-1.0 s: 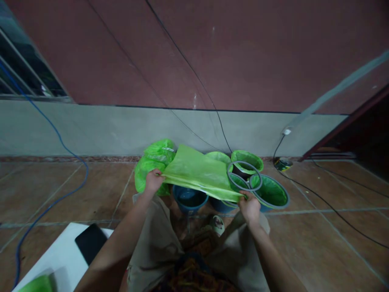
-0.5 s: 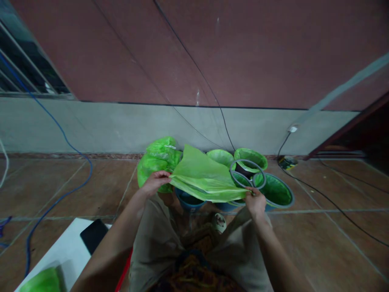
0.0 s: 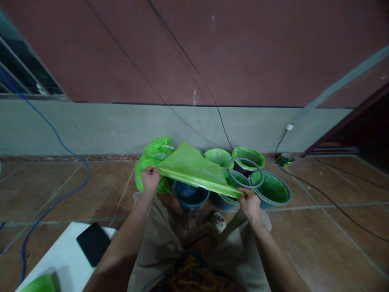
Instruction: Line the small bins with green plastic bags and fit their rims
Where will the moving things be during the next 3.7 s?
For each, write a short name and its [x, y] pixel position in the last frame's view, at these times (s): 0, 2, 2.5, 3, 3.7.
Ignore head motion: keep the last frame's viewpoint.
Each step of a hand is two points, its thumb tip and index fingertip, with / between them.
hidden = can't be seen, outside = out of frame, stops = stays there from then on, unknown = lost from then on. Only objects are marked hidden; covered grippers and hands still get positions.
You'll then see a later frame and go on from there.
green plastic bag: [194, 170] [201, 197] [181, 209] [178, 202] [179, 195]
right hand: [242, 194]/[238, 191] [182, 223]/[181, 219] unknown

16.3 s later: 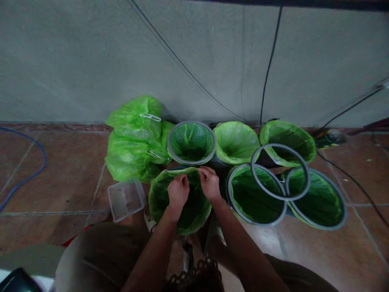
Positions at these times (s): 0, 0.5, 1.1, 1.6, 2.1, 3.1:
green plastic bag: [180, 201] [180, 202] [180, 202] [181, 202] [183, 206] [186, 214]
small blue bin: [181, 203] [180, 204] [180, 203] [181, 203] [183, 208] [186, 216]
left hand: [184, 178]/[186, 178] [177, 170]/[179, 168] [170, 165]/[173, 164] [178, 172]/[181, 167] [171, 173]/[169, 160] [170, 189]/[171, 184]
right hand: [202, 172]/[196, 170] [195, 175]/[192, 169] [198, 173]/[197, 173] [195, 171]/[196, 168] [207, 192]/[209, 190] [197, 188]/[196, 178]

